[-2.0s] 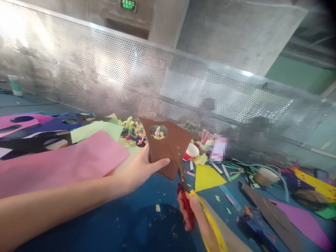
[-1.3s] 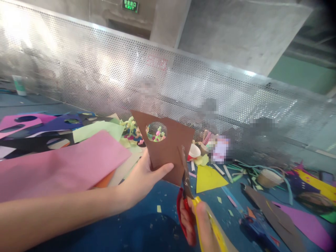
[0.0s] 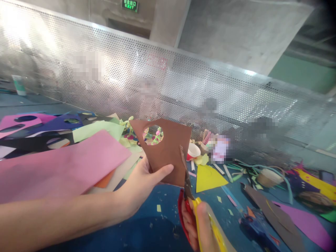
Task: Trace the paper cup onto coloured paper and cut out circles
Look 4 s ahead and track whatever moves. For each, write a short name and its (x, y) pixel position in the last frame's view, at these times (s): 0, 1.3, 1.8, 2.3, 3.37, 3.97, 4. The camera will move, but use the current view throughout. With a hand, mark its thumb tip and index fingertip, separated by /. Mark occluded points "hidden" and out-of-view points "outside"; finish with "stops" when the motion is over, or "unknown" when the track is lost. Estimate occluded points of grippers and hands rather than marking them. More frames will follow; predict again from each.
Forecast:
red and yellow scissors: (191, 199) (191, 196) (191, 194) stops
brown paper sheet with hole: (165, 149) (168, 145) (169, 142) (177, 147) (180, 150) stops
left hand: (173, 164)/(172, 153) (170, 158)/(168, 147) (164, 149)/(166, 145) (170, 156)/(175, 151) (172, 160)/(176, 153) stops
right hand: (187, 194)/(190, 224) (199, 198)/(183, 208) (194, 198)/(190, 222) (200, 191)/(183, 217) (186, 196)/(179, 214) (177, 194)/(173, 205) (178, 193)/(174, 207)

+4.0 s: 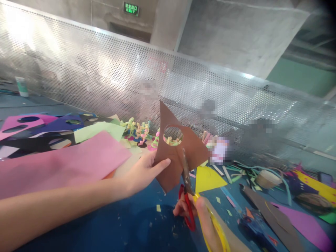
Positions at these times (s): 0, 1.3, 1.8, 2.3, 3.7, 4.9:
brown paper sheet with hole: (177, 150) (178, 151) (179, 150) (180, 150) (181, 155) (189, 160)
left hand: (171, 160)/(176, 153) (172, 160)/(178, 154) (171, 159)/(176, 153) (172, 158)/(178, 157) (167, 145)/(172, 149) (174, 164)/(172, 181)

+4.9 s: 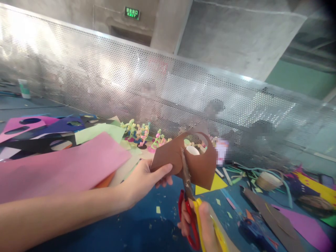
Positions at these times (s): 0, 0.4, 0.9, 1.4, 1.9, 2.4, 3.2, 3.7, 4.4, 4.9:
red and yellow scissors: (191, 197) (191, 198) (193, 197) (193, 196) (191, 196) (183, 203) (185, 201) (187, 200) (190, 199) (189, 198)
brown paper sheet with hole: (188, 161) (188, 161) (189, 162) (188, 162) (187, 164) (180, 167) (185, 174) (186, 174) (193, 176) (190, 174)
left hand: (174, 166)/(171, 182) (173, 164)/(170, 181) (169, 162)/(163, 173) (169, 160)/(165, 167) (167, 152)/(166, 159) (163, 157)/(164, 168) (169, 164)/(165, 176) (170, 162)/(165, 176) (173, 161)/(167, 171) (172, 158)/(171, 163)
right hand: (204, 203)/(186, 223) (199, 200)/(189, 225) (203, 196)/(196, 228) (202, 195)/(198, 227) (199, 191)/(192, 223) (185, 204)/(184, 233) (197, 200)/(185, 229) unknown

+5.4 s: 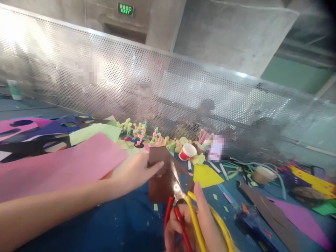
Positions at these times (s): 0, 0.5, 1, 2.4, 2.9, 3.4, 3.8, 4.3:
left hand: (163, 164)/(160, 173) (165, 162)/(167, 167) (167, 167)/(168, 176) (167, 168)/(165, 176) (167, 168)/(162, 179) (166, 170)/(153, 179) (163, 170)/(158, 179) (169, 161)/(173, 166)
right hand: (193, 182)/(180, 230) (193, 187)/(181, 222) (189, 192)/(176, 224) (199, 193)/(178, 219) (192, 197)/(175, 219) (195, 199)/(176, 219) (188, 203)/(184, 226) (194, 198)/(177, 222)

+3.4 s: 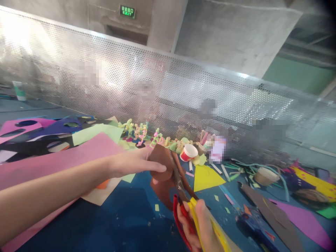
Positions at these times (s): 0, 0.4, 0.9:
left hand: (167, 170)/(155, 179) (165, 170)/(160, 179) (170, 162)/(174, 167)
right hand: (196, 200)/(177, 220) (189, 203)/(185, 227) (195, 199)/(178, 223)

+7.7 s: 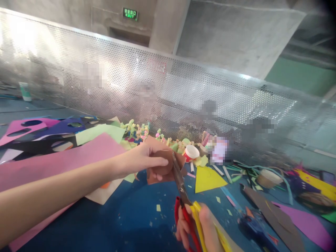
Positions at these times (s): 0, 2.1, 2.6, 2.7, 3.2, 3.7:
brown paper sheet with hole: (164, 162) (163, 150) (165, 154) (164, 154) (164, 155) (154, 180)
left hand: (172, 163)/(170, 170) (170, 162)/(168, 169) (169, 164)/(159, 174) (170, 165)/(159, 175) (168, 164)/(164, 173) (166, 163)/(163, 171)

